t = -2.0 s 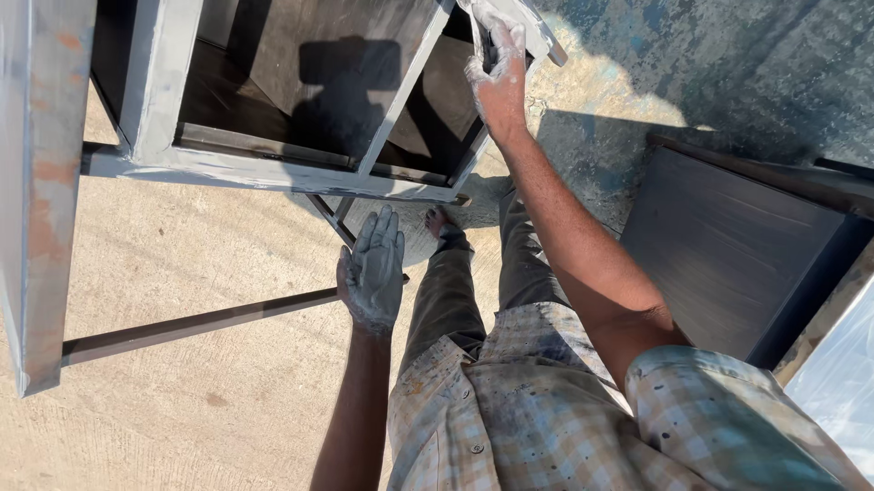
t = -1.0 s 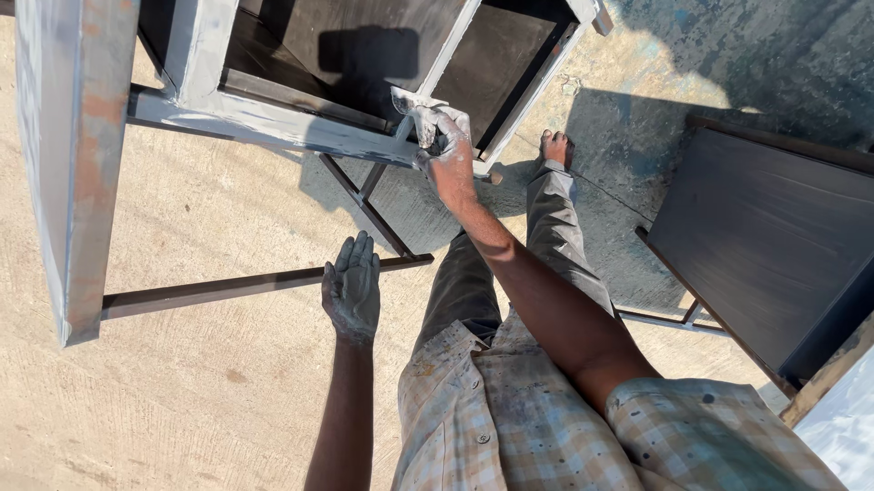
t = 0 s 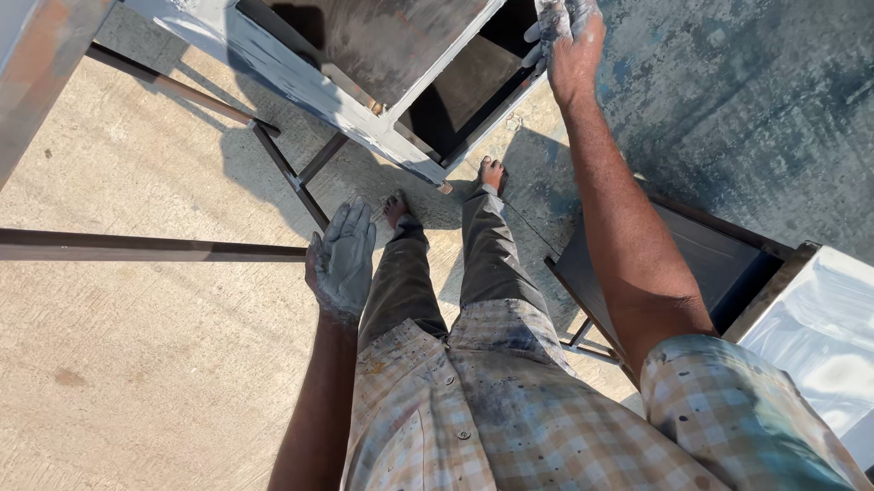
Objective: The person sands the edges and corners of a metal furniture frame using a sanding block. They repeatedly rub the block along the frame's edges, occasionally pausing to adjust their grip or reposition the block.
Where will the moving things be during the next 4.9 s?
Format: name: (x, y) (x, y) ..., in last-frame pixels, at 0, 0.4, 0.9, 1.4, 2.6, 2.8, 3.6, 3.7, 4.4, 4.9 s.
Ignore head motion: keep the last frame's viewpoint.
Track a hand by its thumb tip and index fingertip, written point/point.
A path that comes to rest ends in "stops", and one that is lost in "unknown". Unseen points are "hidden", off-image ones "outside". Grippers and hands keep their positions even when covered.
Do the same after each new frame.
metal putty knife: (563, 11) (427, 106) (385, 243) (329, 54) (534, 40) (542, 36) (406, 250) (433, 232) (396, 277) (423, 146)
left hand: (309, 238)/(345, 205) (301, 243)/(333, 214) (241, 222)/(274, 169) (269, 245)/(294, 210) (325, 227)/(354, 201) (318, 230)/(346, 205) (326, 203)/(351, 163) (323, 210)/(351, 171) (324, 212)/(336, 190) (275, 218)/(316, 181)
right hand: (561, 24)/(553, 7) (455, 136)/(452, 116) (404, 226)/(389, 221) (358, 108)/(358, 90) (533, 74)/(540, 44) (527, 49)/(524, 40) (436, 262)/(416, 246) (455, 242)/(439, 227) (418, 268)/(398, 258) (433, 182)/(423, 153)

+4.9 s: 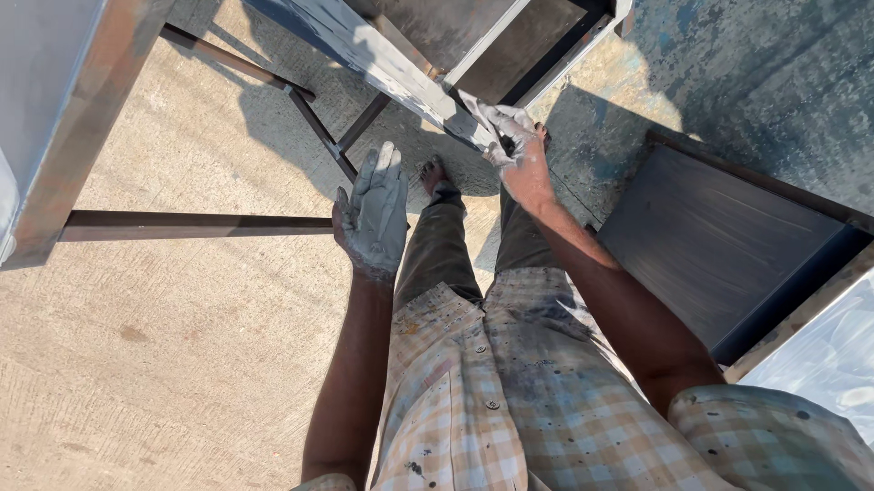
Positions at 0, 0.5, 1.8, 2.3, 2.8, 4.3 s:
metal putty knife: (483, 117) (448, 184) (521, 188) hidden hidden (438, 176)
left hand: (336, 197)/(373, 156) (384, 224)/(402, 184) (441, 191)/(458, 163) (391, 221)/(424, 174) (408, 221)/(432, 175) (305, 258)/(333, 197)
right hand: (492, 156)/(483, 125) (458, 199)/(456, 177) (537, 223)/(532, 194) unknown

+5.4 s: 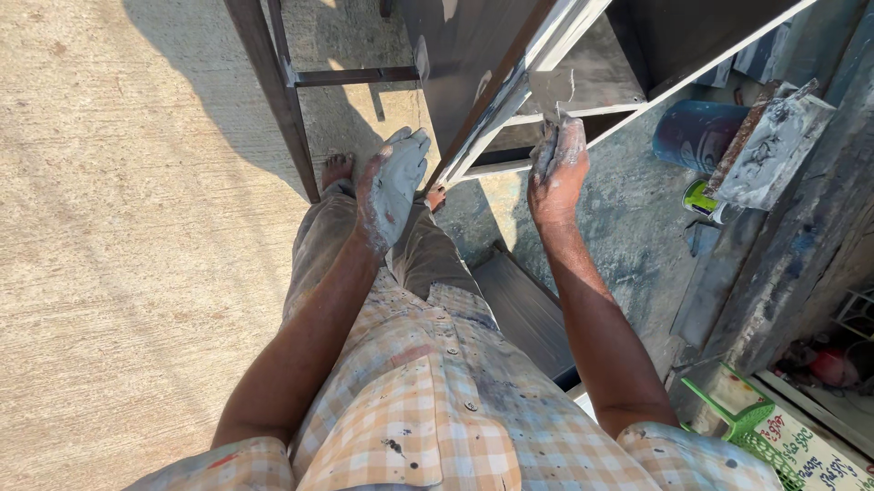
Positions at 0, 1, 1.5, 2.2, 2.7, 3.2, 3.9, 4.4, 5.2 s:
metal putty knife: (552, 104) (546, 121) (513, 144) (466, 202) (384, 248) (361, 278) (434, 292) (421, 283) (464, 216)
left hand: (382, 154)/(408, 135) (381, 170)/(405, 153) (386, 183)/(405, 167) (380, 171)/(406, 153) (349, 207)/(386, 188) (326, 241)/(355, 220) (412, 229)/(450, 235) (370, 219)/(410, 184) (332, 251)/(369, 212)
right hand: (556, 142)/(555, 124) (543, 156)/(545, 132) (514, 175)/(515, 157) (475, 226)/(473, 215) (470, 183)/(485, 158) (453, 193)/(462, 184) (434, 289)/(442, 254) (439, 301)/(437, 273) (593, 119)/(598, 115)

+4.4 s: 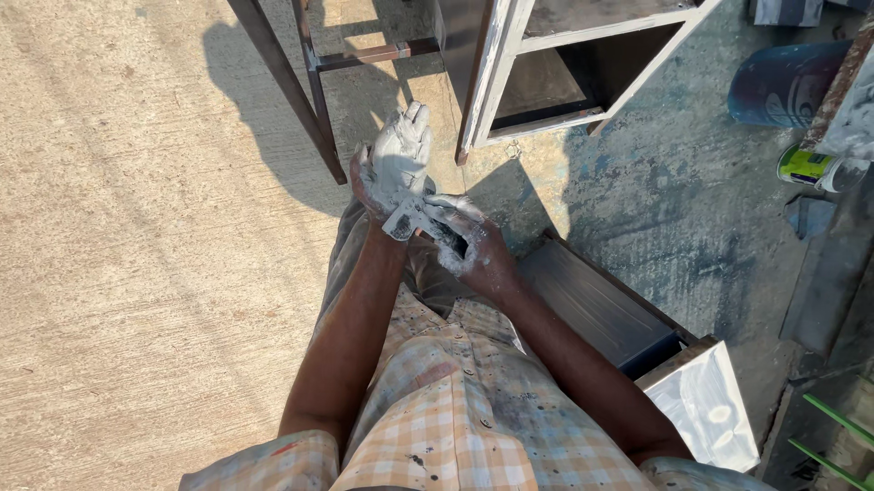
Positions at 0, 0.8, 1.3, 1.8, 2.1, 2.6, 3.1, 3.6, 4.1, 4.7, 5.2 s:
metal putty knife: (422, 221) (479, 161) (504, 136) (443, 223) (454, 235) (367, 233) (349, 262) (477, 248) (608, 194) (618, 177) (583, 167)
left hand: (357, 147)/(403, 112) (314, 179)/(359, 144) (326, 213)/(359, 190) (376, 206)/(399, 189) (368, 186)/(412, 165) (309, 179)/(353, 150) (312, 217)/(343, 200) (440, 189)/(484, 184) (603, 96)/(605, 106) (607, 123)/(600, 133) (600, 83)/(603, 93)
right hand: (444, 242)/(438, 208) outside (513, 145)/(513, 137) (465, 246)/(453, 226) (454, 265)/(449, 243) outside (452, 183)/(458, 178) (491, 272)/(500, 225) (607, 231)/(612, 199) (606, 190)/(620, 171) (584, 194)/(588, 164)

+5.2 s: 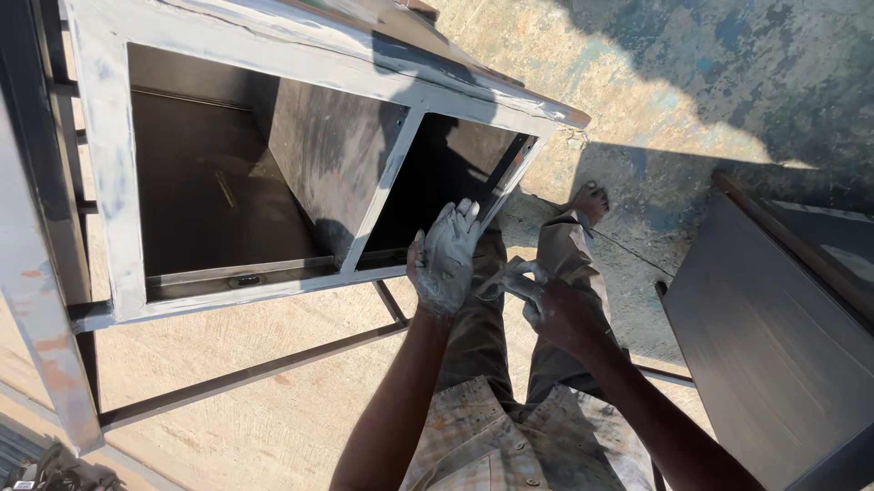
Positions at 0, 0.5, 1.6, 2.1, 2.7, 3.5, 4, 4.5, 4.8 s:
metal putty knife: (503, 282) (426, 283) (285, 1) (367, 267) (337, 32) (430, 63) (435, 192) (496, 92) (486, 91)
left hand: (419, 235)/(455, 206) (373, 245)/(414, 202) (329, 288)/(367, 237) (246, 243)/(277, 172) (314, 269)/(353, 215) (343, 252)/(381, 207) (374, 216)/(410, 188) (374, 229)/(417, 190) (383, 231)/(422, 195)
right hand: (531, 303)/(504, 277) (455, 313)/(425, 253) outside (420, 277)/(371, 260) (352, 21)/(356, 17) (471, 77)/(457, 61) (461, 187)/(439, 173) (523, 115)/(507, 100) (520, 97)/(500, 88)

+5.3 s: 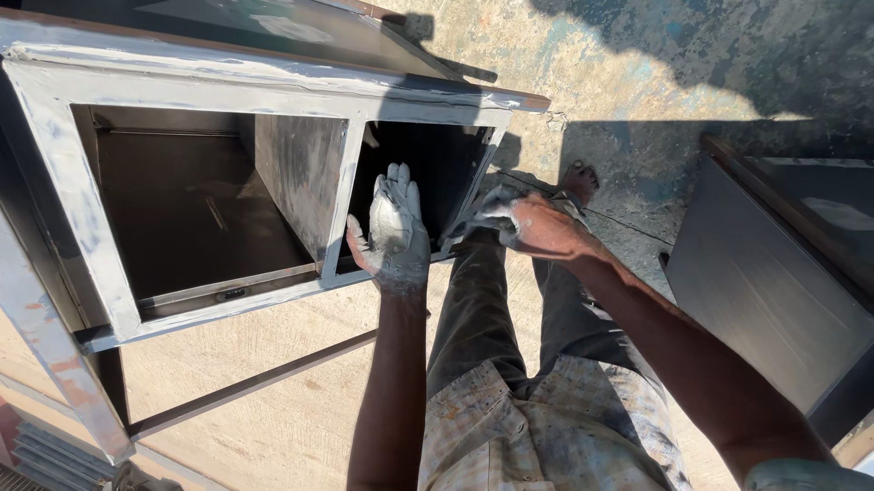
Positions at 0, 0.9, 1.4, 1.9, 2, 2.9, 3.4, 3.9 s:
metal putty knife: (471, 225) (449, 256) (381, 276) (411, 351) (413, 347) (432, 341) (431, 341) (458, 274)
left hand: (349, 218)/(383, 174) (379, 214)/(412, 181) (317, 250)/(356, 207) (354, 313)/(391, 282) (356, 309)/(391, 280) (379, 305)/(415, 279) (377, 309)/(411, 281) (416, 221)/(465, 218)
right hand: (503, 228)/(481, 206) (486, 270)/(456, 247) (387, 272)/(350, 231) (235, 79)/(119, 44) (269, 80)/(211, 55) (499, 116)/(462, 103) (558, 117)/(544, 113) (531, 222)/(522, 180)

